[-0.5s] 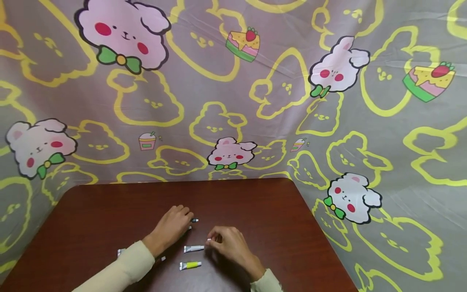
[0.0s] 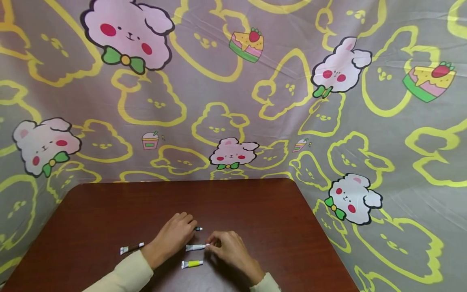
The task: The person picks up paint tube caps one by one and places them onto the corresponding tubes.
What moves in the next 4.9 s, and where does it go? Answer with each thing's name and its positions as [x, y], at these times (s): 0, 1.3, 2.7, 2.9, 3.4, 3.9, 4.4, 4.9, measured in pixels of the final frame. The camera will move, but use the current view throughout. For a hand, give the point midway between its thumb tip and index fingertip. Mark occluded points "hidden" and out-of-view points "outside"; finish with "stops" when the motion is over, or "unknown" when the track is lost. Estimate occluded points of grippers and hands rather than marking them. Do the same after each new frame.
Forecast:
blue paint tube: [196, 230] [197, 246] [199, 245] [197, 245] [198, 244] [198, 243] [198, 243] [202, 242]
left hand: [193, 230] [194, 248] [198, 247] [197, 246] [198, 246] [199, 245] stops

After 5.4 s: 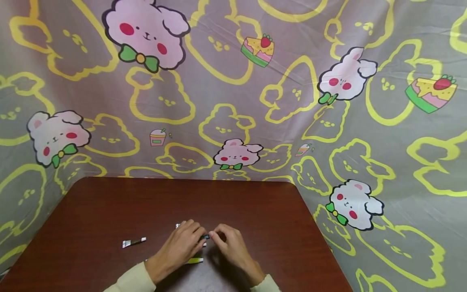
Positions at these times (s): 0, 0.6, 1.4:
blue paint tube: [204, 237] [187, 224] [172, 221]
small white tube cap: [209, 236] [193, 223] [177, 220]
left hand: [205, 238] [186, 226] [170, 223]
right hand: [211, 236] [219, 236] [229, 232]

